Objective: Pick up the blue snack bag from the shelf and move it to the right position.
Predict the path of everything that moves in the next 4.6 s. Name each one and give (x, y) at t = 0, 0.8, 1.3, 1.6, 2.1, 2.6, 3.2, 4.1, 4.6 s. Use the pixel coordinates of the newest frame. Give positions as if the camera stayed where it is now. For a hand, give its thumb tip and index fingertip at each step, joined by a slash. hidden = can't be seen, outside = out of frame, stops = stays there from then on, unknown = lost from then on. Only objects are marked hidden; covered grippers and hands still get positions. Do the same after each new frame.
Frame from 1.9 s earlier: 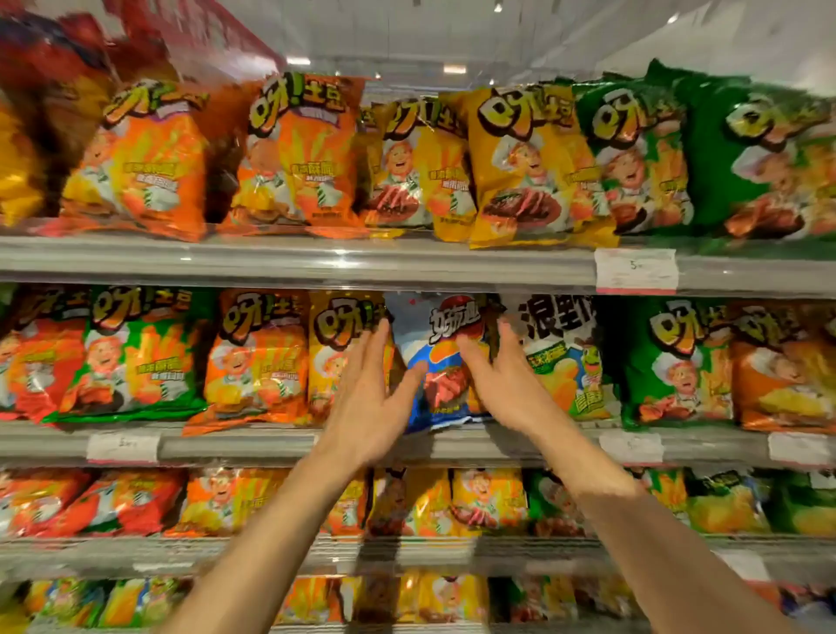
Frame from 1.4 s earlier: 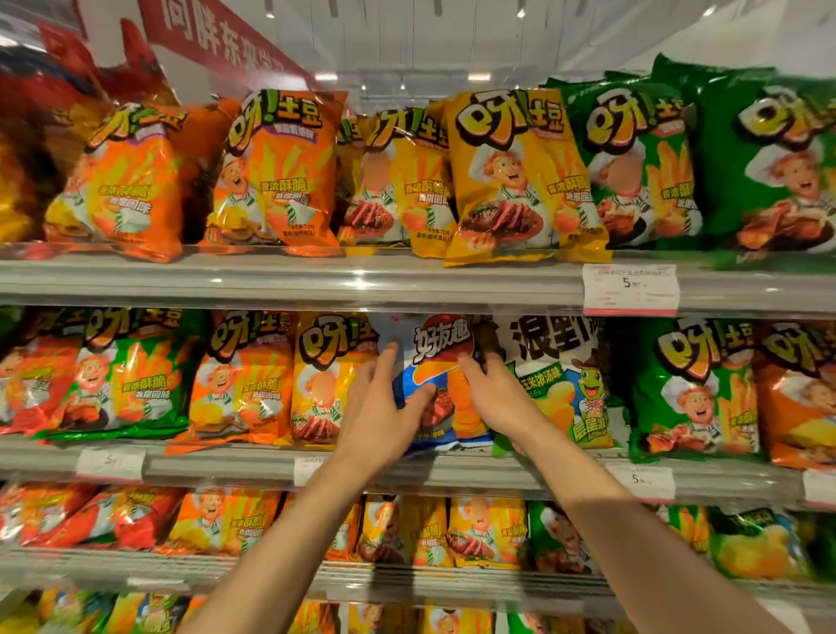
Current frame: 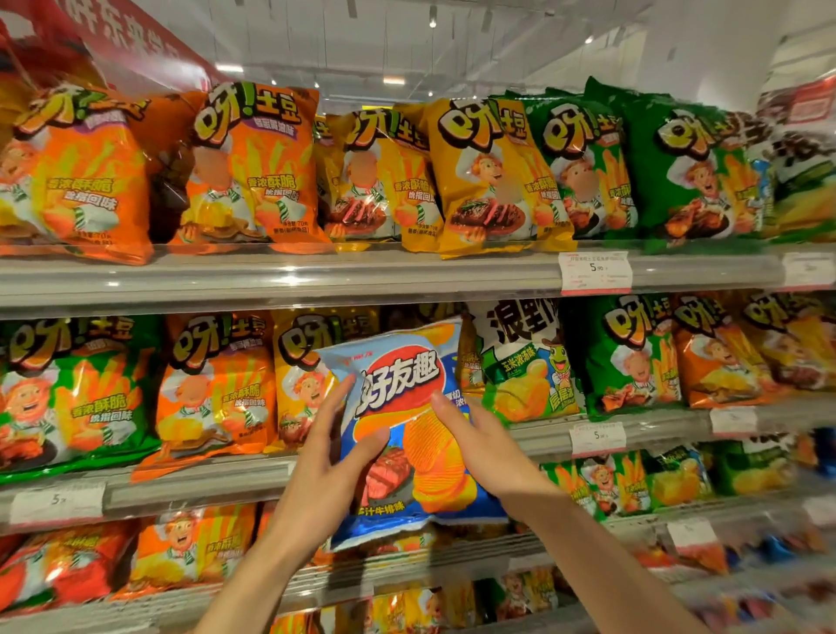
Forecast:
blue chip bag: (408, 431) (740, 450) outside outside outside outside outside stops
left hand: (384, 434)/(359, 373) (743, 447)/(697, 381) outside outside outside outside outside outside outside
right hand: (436, 393)/(442, 379) (794, 418)/(728, 404) outside outside outside outside outside outside outside

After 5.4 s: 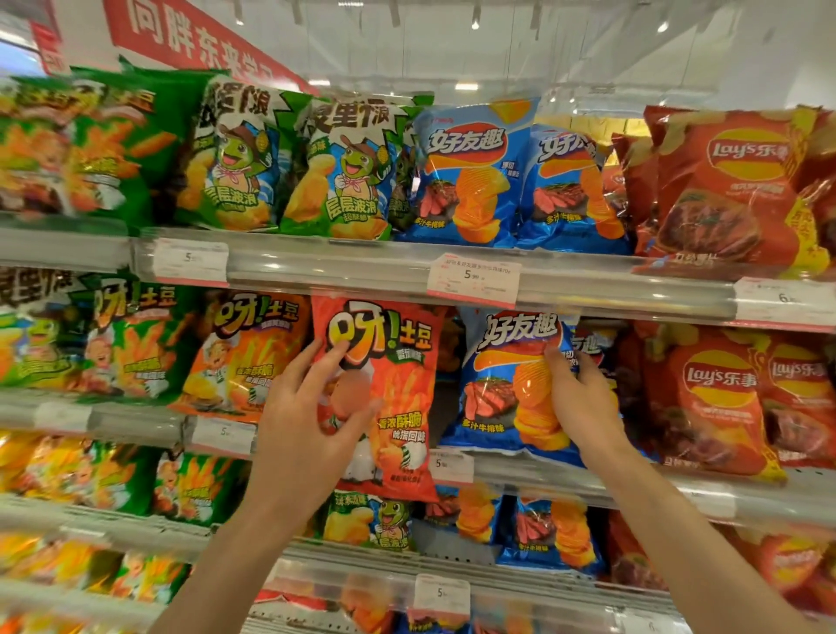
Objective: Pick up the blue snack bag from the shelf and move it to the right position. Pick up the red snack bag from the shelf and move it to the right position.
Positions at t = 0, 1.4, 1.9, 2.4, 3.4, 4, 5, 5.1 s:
blue chip bag: (516, 383) (475, 374) stops
red potato stick bag: (379, 395) (360, 404) (387, 428) (331, 447) outside outside outside outside
left hand: (377, 406)/(350, 340) (348, 414)/(320, 355) (380, 428)/(346, 371) (299, 451)/(259, 386) outside outside outside outside
right hand: (554, 340)/(564, 341) (442, 392)/(462, 344) (434, 392)/(423, 386) (347, 418)/(351, 402) outside outside outside/(67, 296) outside/(63, 290)

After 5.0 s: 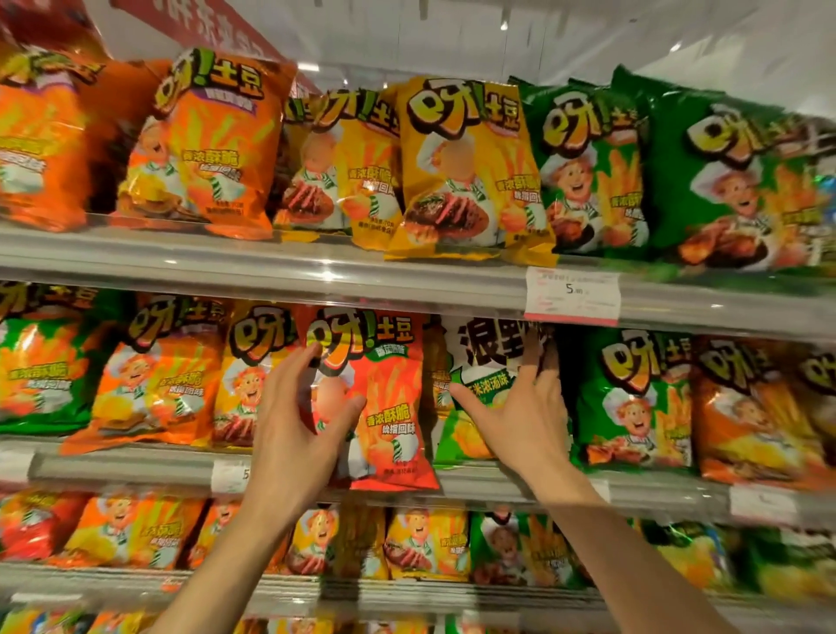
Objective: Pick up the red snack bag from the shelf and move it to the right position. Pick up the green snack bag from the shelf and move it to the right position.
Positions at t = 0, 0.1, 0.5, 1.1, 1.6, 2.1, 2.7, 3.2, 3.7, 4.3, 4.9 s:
red potato stick bag: (370, 396) (369, 396) (375, 393) (412, 386) (415, 388) (387, 379) stops
green and white chip bag with turtle: (496, 390) (499, 390) (505, 387) (533, 419) (532, 420) (510, 434) (556, 471) outside outside outside outside
yellow potato stick bag: (819, 392) (819, 392) (819, 392) (819, 392) (819, 392) (819, 392) (819, 392) (819, 392) (819, 392) outside outside
left hand: (359, 401)/(320, 345) (361, 400)/(321, 346) (373, 391)/(334, 339) (414, 380)/(382, 345) (409, 387)/(388, 356) (485, 353)/(467, 351) (516, 399)/(508, 380) (788, 459)/(757, 435) outside outside outside/(824, 409)
right hand: (452, 382)/(530, 347) (454, 383)/(531, 340) (471, 367)/(523, 348) (503, 408)/(575, 349) (505, 410)/(581, 347) (486, 428)/(559, 343) (597, 428)/(596, 376) outside/(807, 438) outside outside outside

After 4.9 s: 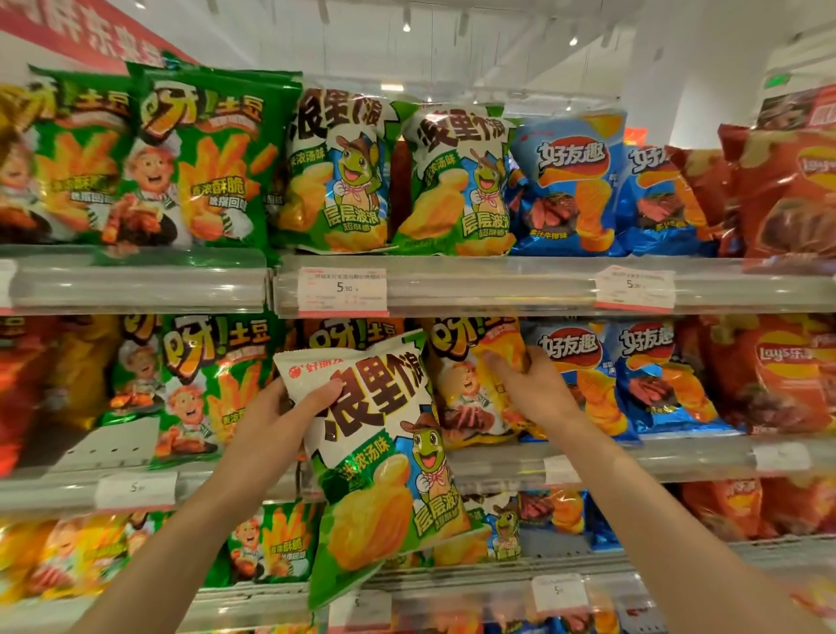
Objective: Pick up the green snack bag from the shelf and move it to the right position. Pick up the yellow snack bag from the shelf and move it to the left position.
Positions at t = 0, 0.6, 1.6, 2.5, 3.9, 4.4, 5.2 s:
green and white chip bag with turtle: (379, 460) (438, 405) (474, 383) (483, 377) (286, 418) hidden hidden
yellow potato stick bag: (477, 379) (559, 395) (582, 400) (587, 406) outside outside outside
left hand: (334, 386)/(334, 377) (399, 330)/(381, 324) (446, 326)/(424, 320) (508, 418)/(495, 363) outside outside outside
right hand: (486, 351)/(504, 351) (579, 365)/(604, 354) (600, 381)/(620, 381) (609, 390)/(627, 381) outside/(71, 514) outside outside

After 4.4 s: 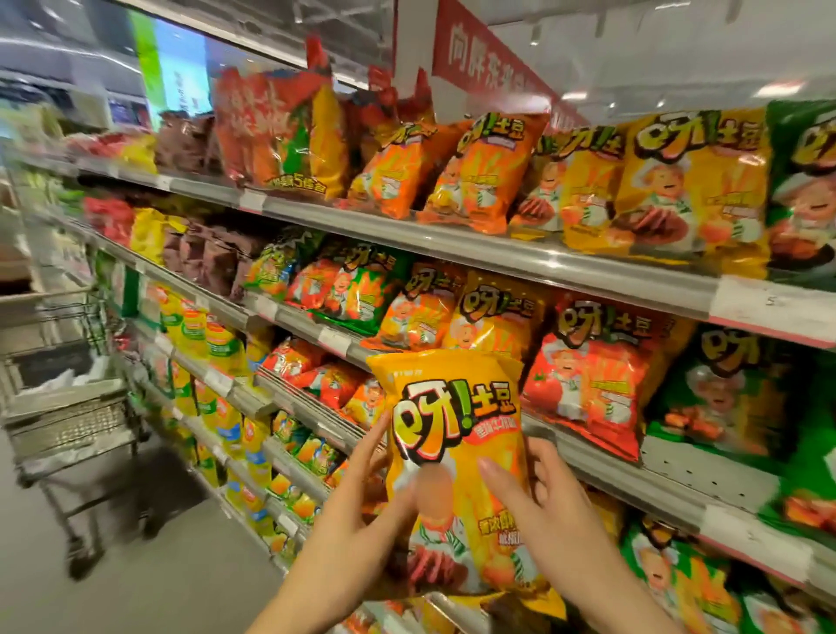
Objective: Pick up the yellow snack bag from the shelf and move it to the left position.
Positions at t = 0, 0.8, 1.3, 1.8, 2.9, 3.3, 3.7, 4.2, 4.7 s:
yellow potato stick bag: (457, 477) (282, 294) (251, 262) (265, 255) (258, 256) (262, 253) (265, 253) (264, 252) (246, 242)
green and white chip bag with turtle: (278, 261) (278, 261) (278, 261) (292, 271) (241, 262) (224, 264) (234, 269) (236, 272) (246, 274)
left hand: (423, 473)/(389, 402) (261, 293)/(252, 269) (243, 255)/(247, 242) (282, 260)/(274, 239) (224, 250)/(212, 226) (207, 253)/(196, 230) (218, 261)/(205, 236) (218, 263)/(207, 238) (213, 264)/(212, 236)
right hand: (487, 463)/(495, 442) (296, 289)/(317, 296) (272, 257)/(293, 267) (282, 247)/(307, 262) (276, 250)/(297, 258) (275, 243)/(305, 250) (272, 251)/(299, 251) (267, 266)/(293, 253) (242, 248)/(278, 255)

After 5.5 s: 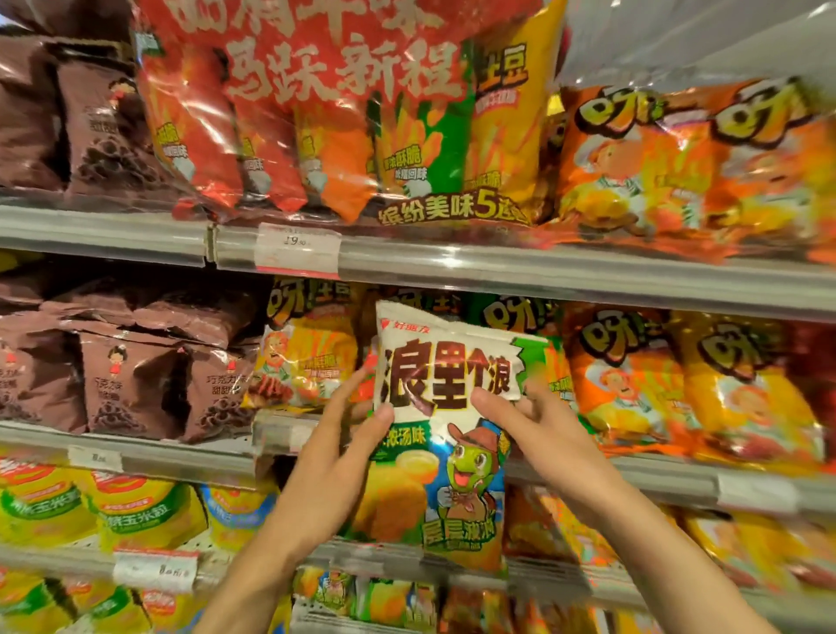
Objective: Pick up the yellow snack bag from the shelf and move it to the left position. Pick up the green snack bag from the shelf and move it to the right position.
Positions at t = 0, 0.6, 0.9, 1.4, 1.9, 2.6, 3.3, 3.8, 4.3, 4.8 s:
green and white chip bag with turtle: (441, 438) outside outside outside outside outside outside outside outside outside
left hand: (385, 409)/(372, 361) outside outside outside outside outside outside outside outside outside
right hand: (481, 397)/(493, 391) outside outside outside outside outside outside outside outside outside

